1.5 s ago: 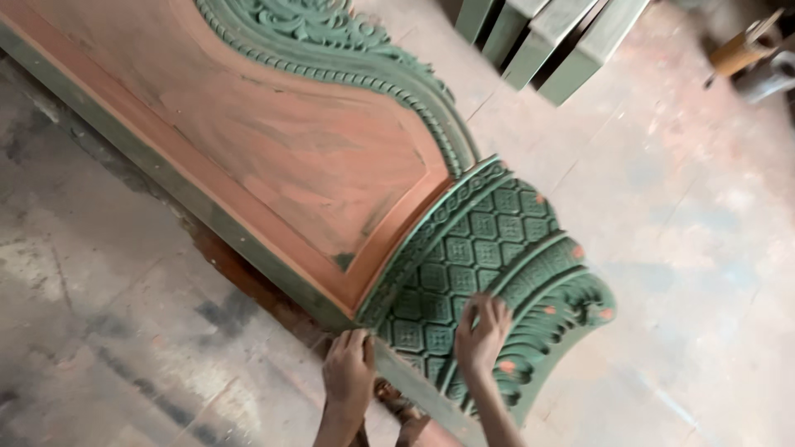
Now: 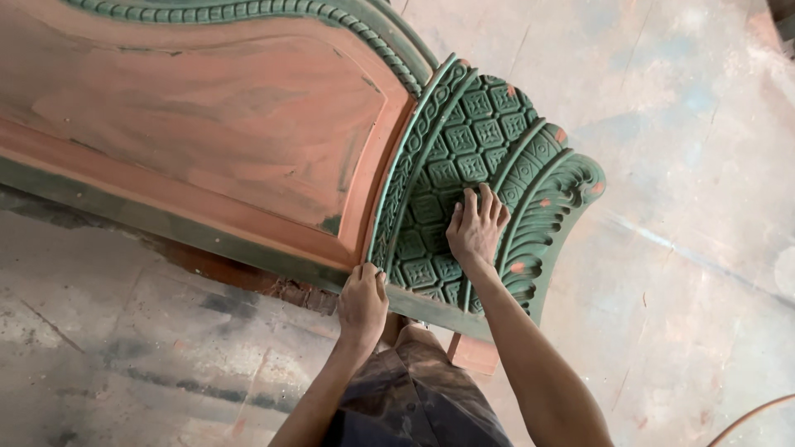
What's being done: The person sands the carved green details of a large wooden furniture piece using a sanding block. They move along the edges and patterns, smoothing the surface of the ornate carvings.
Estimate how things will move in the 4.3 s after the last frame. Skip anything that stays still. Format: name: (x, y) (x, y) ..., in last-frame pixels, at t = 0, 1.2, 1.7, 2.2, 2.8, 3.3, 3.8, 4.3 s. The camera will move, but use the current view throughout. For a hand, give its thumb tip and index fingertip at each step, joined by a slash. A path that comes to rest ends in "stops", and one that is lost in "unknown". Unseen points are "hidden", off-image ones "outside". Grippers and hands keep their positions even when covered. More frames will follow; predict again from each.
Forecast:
small folded piece of dark sandpaper: (379, 272) (368, 257) (384, 203) (405, 192) (411, 171) (416, 154) hidden hidden
left hand: (383, 271)/(375, 274) (371, 273)/(369, 268) (383, 213)/(382, 209) (406, 196)/(403, 197) (409, 167)/(413, 161) (412, 158)/(417, 154) (421, 146)/(424, 144) (427, 135)/(432, 124)
right hand: (460, 204)/(468, 189) (459, 207)/(466, 190) (459, 209)/(467, 192) (459, 207)/(467, 189) (458, 209)/(468, 190) (459, 207)/(469, 188) (470, 136)/(492, 123) (470, 131)/(493, 117)

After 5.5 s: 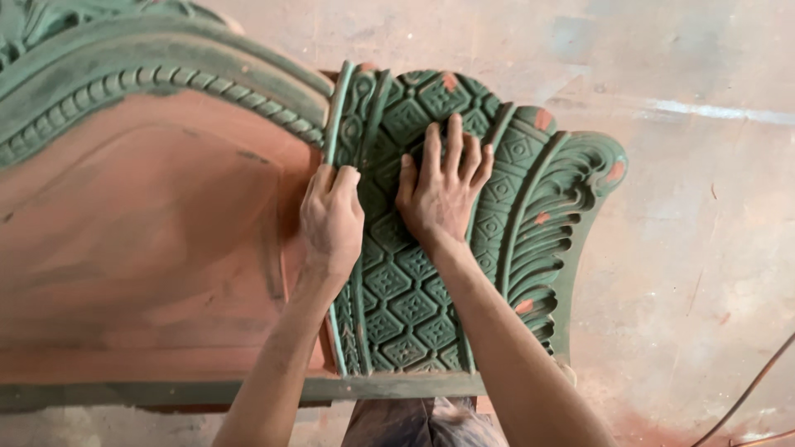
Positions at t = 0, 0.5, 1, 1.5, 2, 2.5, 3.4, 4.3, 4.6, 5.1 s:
small folded piece of dark sandpaper: (353, 170) hidden hidden hidden (306, 171) (319, 253) (336, 369) (371, 425) (426, 416) (646, 286)
left hand: (348, 179)/(352, 175) (361, 116)/(366, 107) (358, 110)/(366, 76) (372, 80)/(376, 58) (314, 175)/(309, 178) (324, 220)/(326, 216) (342, 372)/(338, 371) (368, 421)/(369, 410) (408, 414)/(416, 407) (518, 318)/(456, 337)
right hand: (407, 157)/(434, 124) (410, 154)/(437, 121) (406, 155)/(434, 123) (409, 158)/(436, 128) (409, 154)/(435, 122) (411, 154)/(438, 123) (413, 144)/(440, 116) (390, 443)/(380, 427) (434, 420)/(428, 407) (642, 289)/(635, 282)

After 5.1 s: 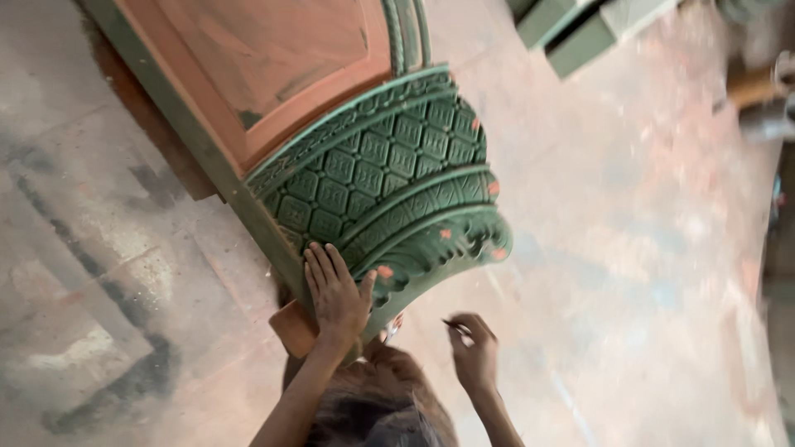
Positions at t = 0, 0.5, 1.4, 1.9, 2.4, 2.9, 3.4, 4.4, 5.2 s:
small folded piece of dark sandpaper: (455, 325) (454, 238) (328, 131) (285, 147) (279, 159) (281, 159) (280, 170) (265, 169) (251, 177)
left hand: (373, 272)/(329, 244) (378, 255)/(332, 232) (328, 162)/(287, 169) (309, 169)/(275, 190) stops
right hand: (451, 325)/(452, 318) (448, 241)/(447, 234) (329, 132)/(332, 131) (287, 150)/(282, 146) (279, 159)/(276, 159) (283, 158)/(276, 157) (285, 166)/(278, 168) (264, 170)/(262, 167) (255, 173)/(251, 173)

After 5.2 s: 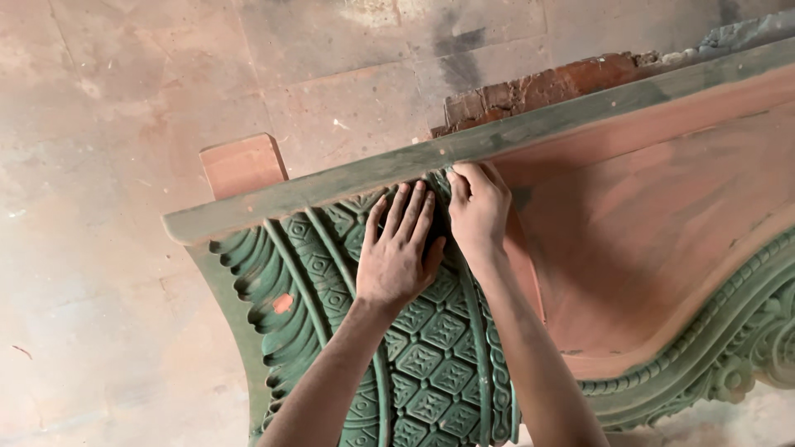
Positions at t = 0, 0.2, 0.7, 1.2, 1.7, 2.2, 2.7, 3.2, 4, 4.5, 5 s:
small folded piece of dark sandpaper: (452, 170) (461, 197) (453, 188) (441, 175) (438, 178) (450, 186) (446, 170) (436, 170) (463, 205) (463, 202) (455, 210)
right hand: (456, 177)/(457, 172) (460, 195)/(463, 190) (453, 184)/(456, 183) (448, 184)/(447, 183) (443, 193)/(442, 190) (449, 183)/(454, 180) (448, 175)/(454, 176) (441, 179)/(443, 180) (465, 202)/(467, 202) (464, 207)/(467, 202) (460, 213)/(459, 213)

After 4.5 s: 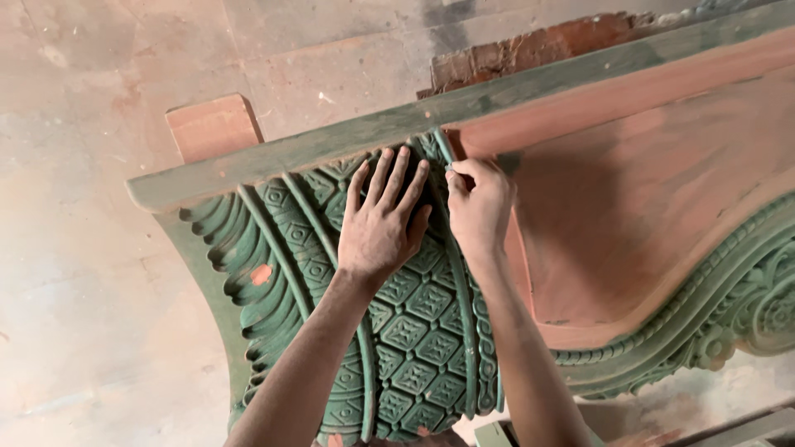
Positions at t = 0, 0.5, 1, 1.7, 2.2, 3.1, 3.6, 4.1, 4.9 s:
small folded piece of dark sandpaper: (451, 169) (443, 178) (434, 172) (462, 192) (456, 190) (454, 202) (457, 205) (458, 212) (455, 218)
right hand: (452, 174)/(455, 169) (447, 180)/(446, 180) (440, 183)/(440, 179) (459, 194)/(464, 191) (458, 196)/(460, 194) (453, 208)/(464, 192) (456, 220)/(466, 212) (454, 228)/(467, 215) (456, 235)/(459, 228)

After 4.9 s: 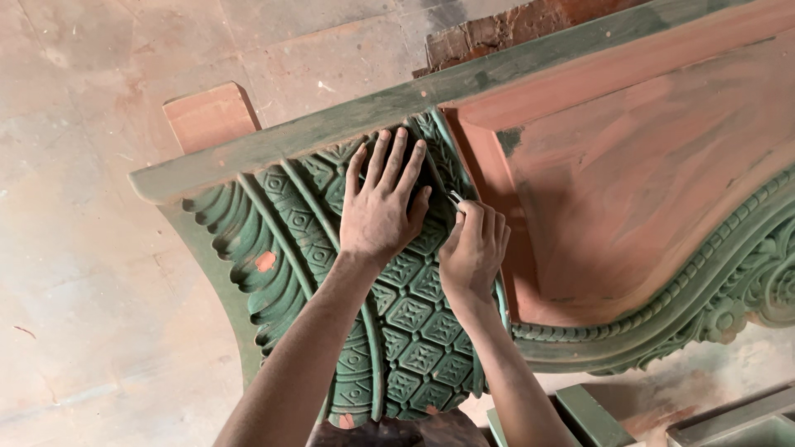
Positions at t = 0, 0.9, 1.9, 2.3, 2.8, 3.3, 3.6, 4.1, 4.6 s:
small folded piece of dark sandpaper: (456, 199) (457, 203) (471, 196) (460, 206) (464, 195) (459, 190) (443, 136) (442, 144) (476, 216)
left hand: (426, 189)/(418, 140) (426, 190)/(419, 140) (426, 189)/(418, 140) (426, 189)/(418, 140) (425, 189)/(418, 140) (425, 188)/(417, 139) (416, 184)/(407, 139) (409, 182)/(411, 141) (426, 193)/(437, 155)
right hand: (457, 216)/(460, 208) (459, 216)/(465, 197) (461, 218)/(454, 187) (458, 214)/(457, 198) (462, 205)/(460, 194) (437, 233)/(451, 197) (429, 200)/(445, 157) (427, 217)/(448, 176) (446, 277)/(472, 238)

